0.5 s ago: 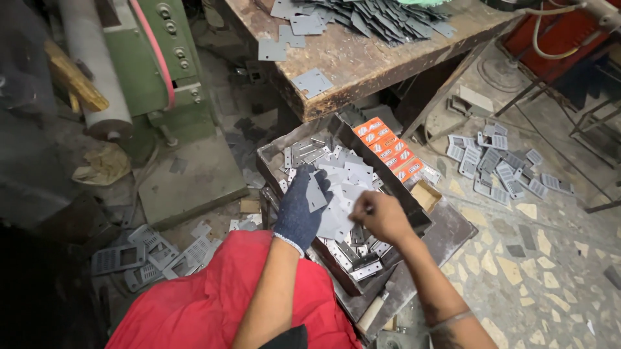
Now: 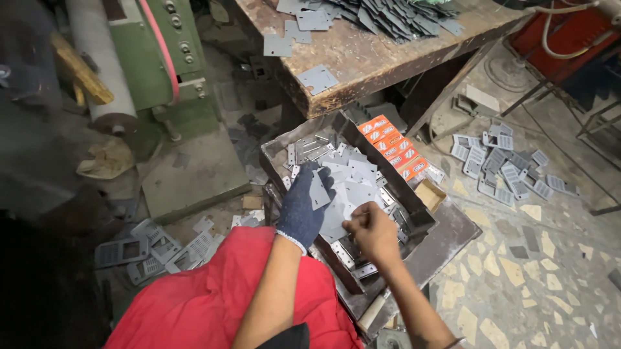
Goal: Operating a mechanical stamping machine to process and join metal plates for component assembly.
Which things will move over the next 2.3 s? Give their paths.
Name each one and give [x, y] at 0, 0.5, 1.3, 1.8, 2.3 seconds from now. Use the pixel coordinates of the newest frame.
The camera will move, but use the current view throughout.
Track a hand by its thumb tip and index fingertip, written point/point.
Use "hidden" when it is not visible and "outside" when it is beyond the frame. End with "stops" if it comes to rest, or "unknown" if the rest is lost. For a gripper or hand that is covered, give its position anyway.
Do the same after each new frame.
gray metal plate with holes: [318, 191] [316, 193] [308, 190] [311, 193] [299, 178]
gray metal plate with holes: [357, 208] [366, 191] [341, 236] stops
gray metal plate with holes: hidden hidden hidden [329, 183] [309, 170]
left hand: [304, 170]/[316, 165] [302, 172]/[315, 168] [299, 171]/[303, 160] [308, 171]/[318, 162] [304, 176]/[318, 169]
right hand: [346, 225]/[359, 218] [387, 197]/[383, 194] [344, 232]/[360, 222] [350, 208]/[344, 199] [353, 239]/[366, 223]

